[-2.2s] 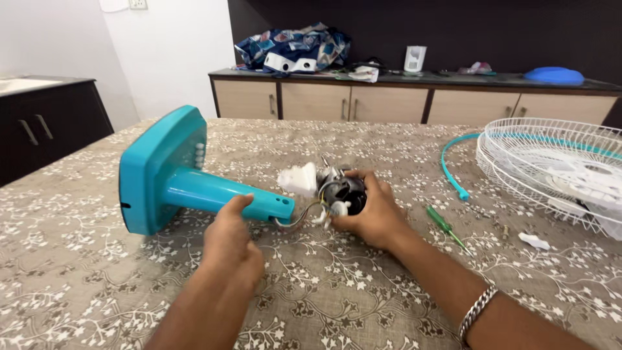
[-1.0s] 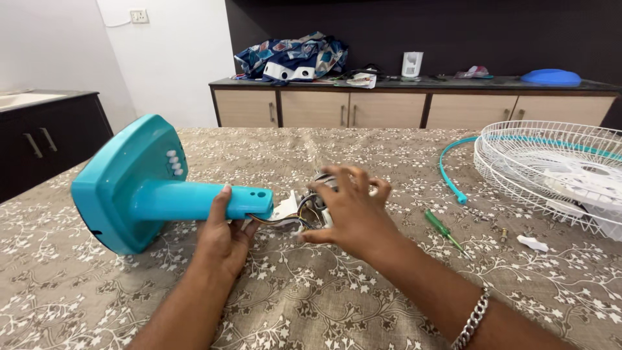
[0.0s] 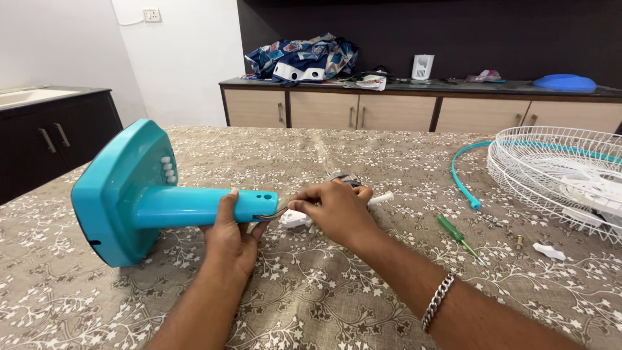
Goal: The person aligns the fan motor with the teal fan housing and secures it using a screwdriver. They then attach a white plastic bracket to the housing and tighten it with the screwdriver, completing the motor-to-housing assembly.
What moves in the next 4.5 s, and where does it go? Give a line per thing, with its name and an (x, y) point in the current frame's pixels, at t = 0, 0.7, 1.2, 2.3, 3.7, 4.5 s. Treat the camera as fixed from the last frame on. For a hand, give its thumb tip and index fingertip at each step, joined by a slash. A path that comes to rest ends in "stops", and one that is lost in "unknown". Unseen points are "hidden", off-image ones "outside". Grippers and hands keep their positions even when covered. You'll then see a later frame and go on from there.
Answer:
teal fan base housing: (148, 201) (147, 201) (153, 202) (160, 205) (177, 167) (178, 188)
fan motor with white bracket: (344, 185) (344, 185) (344, 185) (343, 202) (381, 200) (385, 203)
left hand: (235, 193)/(226, 197) (230, 188)/(213, 192) (238, 191)/(221, 195) (243, 204)/(247, 204) (267, 180)/(273, 167) (262, 184)/(268, 178)
right hand: (292, 206)/(292, 209) (290, 221)/(286, 208) (286, 205)/(290, 195) (326, 189)/(348, 175) (372, 202)/(385, 175) (366, 207)/(382, 178)

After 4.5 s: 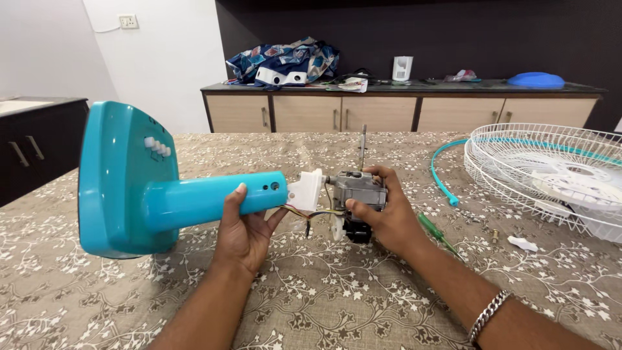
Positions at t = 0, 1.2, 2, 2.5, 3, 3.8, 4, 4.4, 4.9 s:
teal fan base housing: (155, 194) (171, 192) (169, 196) (168, 196) (165, 196) stops
green screwdriver: (435, 232) (435, 232) (435, 232) (435, 203) (331, 172) (287, 193) (274, 206) (385, 121) (382, 135)
left hand: (243, 187)/(250, 181) (259, 194)/(271, 192) (255, 198)/(270, 192) (254, 200)/(271, 192) (254, 202)/(271, 190) (257, 204)/(254, 181) (261, 198)/(270, 182) (257, 202)/(268, 190) (259, 201)/(270, 189)
right hand: (348, 205)/(362, 175) (351, 203)/(363, 177) (396, 178)/(413, 185) (424, 201)/(430, 207) (317, 176)/(324, 171) (275, 211)/(286, 195) (268, 216)/(275, 200) (375, 131)/(368, 135) (374, 138)/(363, 146)

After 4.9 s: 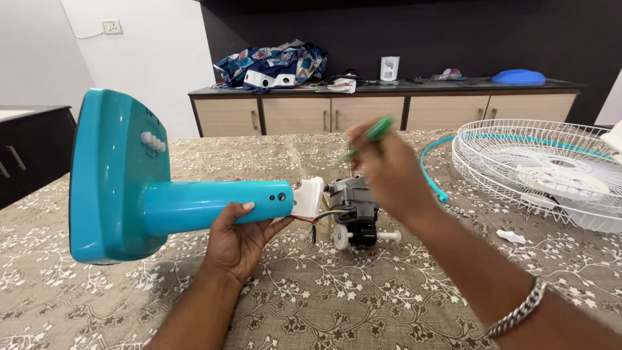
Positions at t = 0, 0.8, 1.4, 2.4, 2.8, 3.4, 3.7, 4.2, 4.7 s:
teal fan base housing: (151, 197) (147, 196) (150, 193) (138, 199) stops
green screwdriver: (371, 135) (294, 196) (280, 195) (303, 192) (278, 203) (280, 192) (283, 185) (281, 191) (277, 195)
left hand: (250, 203)/(261, 190) (250, 202)/(261, 190) (250, 202)/(264, 191) (236, 207)/(243, 189) (239, 204)/(244, 185) (239, 206)/(243, 184) (239, 206)/(238, 180) (238, 207)/(241, 184) (238, 206)/(246, 185)
right hand: (364, 138)/(354, 146) (275, 207)/(285, 196) (271, 214)/(283, 191) (285, 199)/(289, 191) (264, 218)/(281, 202) (264, 204)/(275, 193) (269, 201)/(283, 189) (267, 210)/(280, 193) (261, 214)/(276, 195)

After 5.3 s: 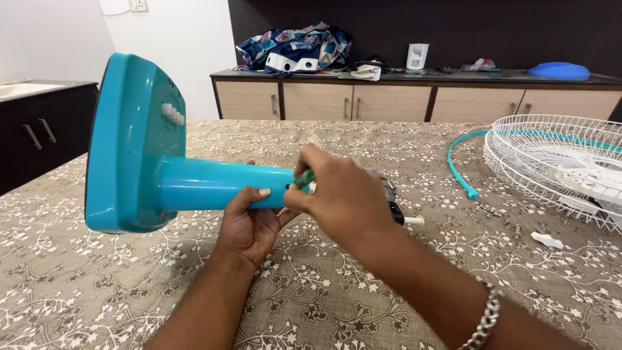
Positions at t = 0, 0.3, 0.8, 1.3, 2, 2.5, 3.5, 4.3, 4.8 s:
fan motor with white bracket: (384, 193) (384, 193) (384, 193) (384, 193) (384, 193) (384, 193) (371, 206) (372, 204) (381, 200)
green screwdriver: (304, 179) (373, 116) (442, 212) (443, 223) stops
white plastic wing bolt: (547, 240) (547, 240) (547, 240) (547, 240) (546, 237) (531, 161) (401, 159) (404, 169) (415, 167)
left hand: (264, 190)/(264, 166) (262, 192)/(257, 164) (262, 192)/(255, 162) (262, 192)/(254, 160) (264, 190)/(256, 161) (263, 193)/(256, 162) (261, 195)/(255, 165) (258, 191)/(257, 167) (259, 188)/(268, 182)
right hand: (286, 197)/(304, 181) (347, 122)/(355, 127) (435, 220)/(433, 216) (507, 180)/(514, 181) (538, 242)/(545, 232) (525, 165)/(523, 170) (359, 175)/(398, 158) (363, 184)/(399, 161) (371, 182)/(412, 157)

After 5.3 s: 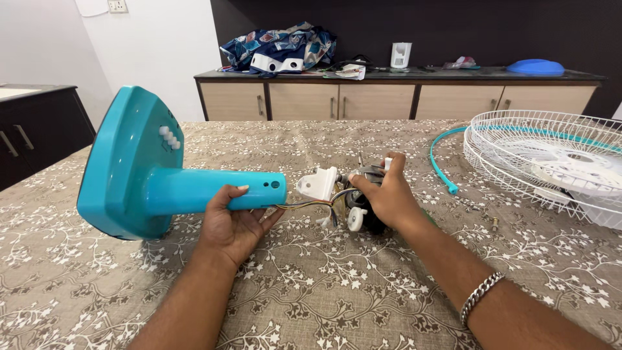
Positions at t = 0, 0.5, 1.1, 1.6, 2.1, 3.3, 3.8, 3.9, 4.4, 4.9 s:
teal fan base housing: (155, 183) (153, 185) (139, 190) (148, 180) (142, 183) (150, 178) (151, 176) (151, 174) (147, 168) (140, 179)
white plastic wing bolt: (388, 164) (386, 164) (311, 166) (288, 167) (294, 175) (280, 183) (279, 186) (277, 186) (274, 187) (263, 183)
left hand: (243, 189)/(254, 181) (244, 190)/(240, 170) (243, 185)/(244, 168) (253, 191)/(240, 162) (250, 192)/(232, 161) (256, 194)/(239, 162) (257, 196)/(240, 163) (256, 195)/(240, 163) (250, 193)/(241, 165) (240, 192)/(237, 169)
right hand: (353, 177)/(386, 159) (363, 166)/(385, 160) (307, 175)/(302, 164) (284, 177)/(289, 159) (292, 185)/(294, 169) (277, 193)/(283, 177) (273, 197)/(281, 179) (271, 196)/(275, 167) (259, 206)/(271, 177) (257, 206)/(270, 168)

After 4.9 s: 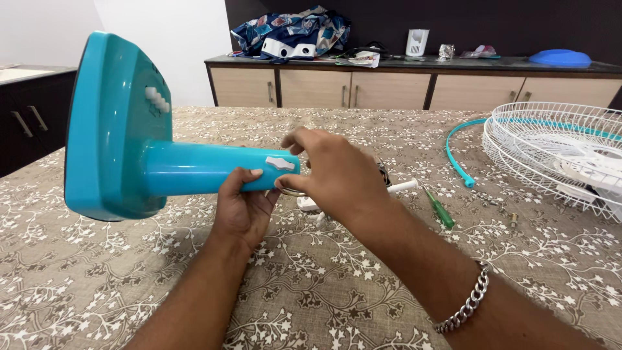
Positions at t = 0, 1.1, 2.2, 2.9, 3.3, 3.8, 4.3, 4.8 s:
teal fan base housing: (153, 156) (158, 149) (165, 145) (163, 150) (146, 170) (159, 165) (171, 161) (181, 155)
fan motor with white bracket: (382, 177) (382, 177) (382, 177) (382, 177) (364, 184) (370, 182) (382, 182) (382, 187)
white plastic wing bolt: (280, 163) (287, 165) (297, 167) (289, 167) (261, 158) (269, 163) (280, 165) (294, 175)
left hand: (253, 173)/(250, 150) (260, 174)/(259, 153) (269, 172)/(271, 166) (262, 175)/(268, 161) (242, 171)/(248, 160) (250, 172)/(257, 166) (262, 174)/(273, 165) (271, 183)/(270, 157)
right hand: (272, 187)/(286, 149) (272, 185)/(300, 163) (280, 181)/(296, 164) (296, 159)/(325, 174) (344, 168)/(370, 138) (355, 190)/(379, 155) (374, 184)/(398, 159) (370, 192)/(394, 162)

